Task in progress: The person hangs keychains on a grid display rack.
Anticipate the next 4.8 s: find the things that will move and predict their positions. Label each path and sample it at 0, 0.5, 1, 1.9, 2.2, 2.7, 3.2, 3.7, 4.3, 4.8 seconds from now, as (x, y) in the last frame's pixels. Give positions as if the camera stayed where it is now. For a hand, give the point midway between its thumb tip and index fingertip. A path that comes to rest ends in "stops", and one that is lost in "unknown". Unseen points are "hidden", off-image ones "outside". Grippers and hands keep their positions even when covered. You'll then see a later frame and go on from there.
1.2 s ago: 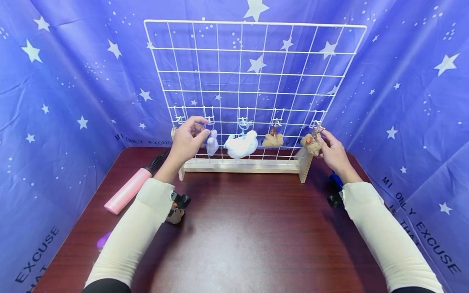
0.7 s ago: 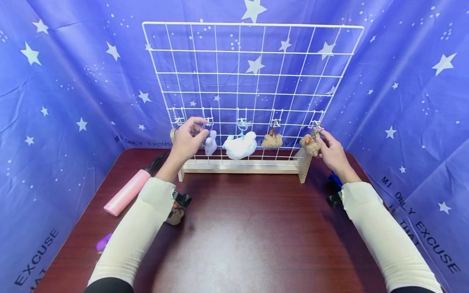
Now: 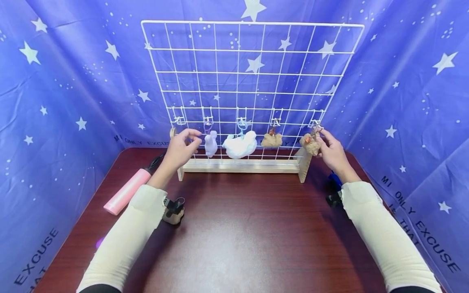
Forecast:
brown plush capybara keychain: (173, 216) (173, 216) (173, 216) (173, 216) (172, 214) (172, 213) (173, 213) (173, 211) (180, 203) (185, 190)
left hand: (203, 137) (192, 155) (186, 176) (183, 201) (183, 202) (180, 203) (181, 201) (182, 196) (183, 187) (183, 176)

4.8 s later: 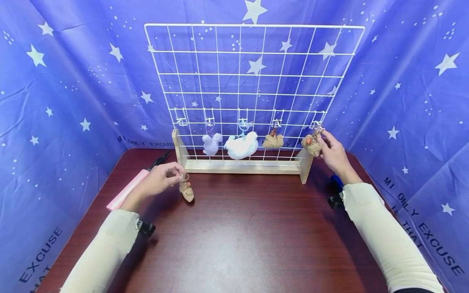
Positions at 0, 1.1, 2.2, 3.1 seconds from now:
brown plush capybara keychain: (187, 190) (184, 165) (183, 144) (186, 140)
left hand: (185, 177) (183, 152) (178, 126) (178, 133)

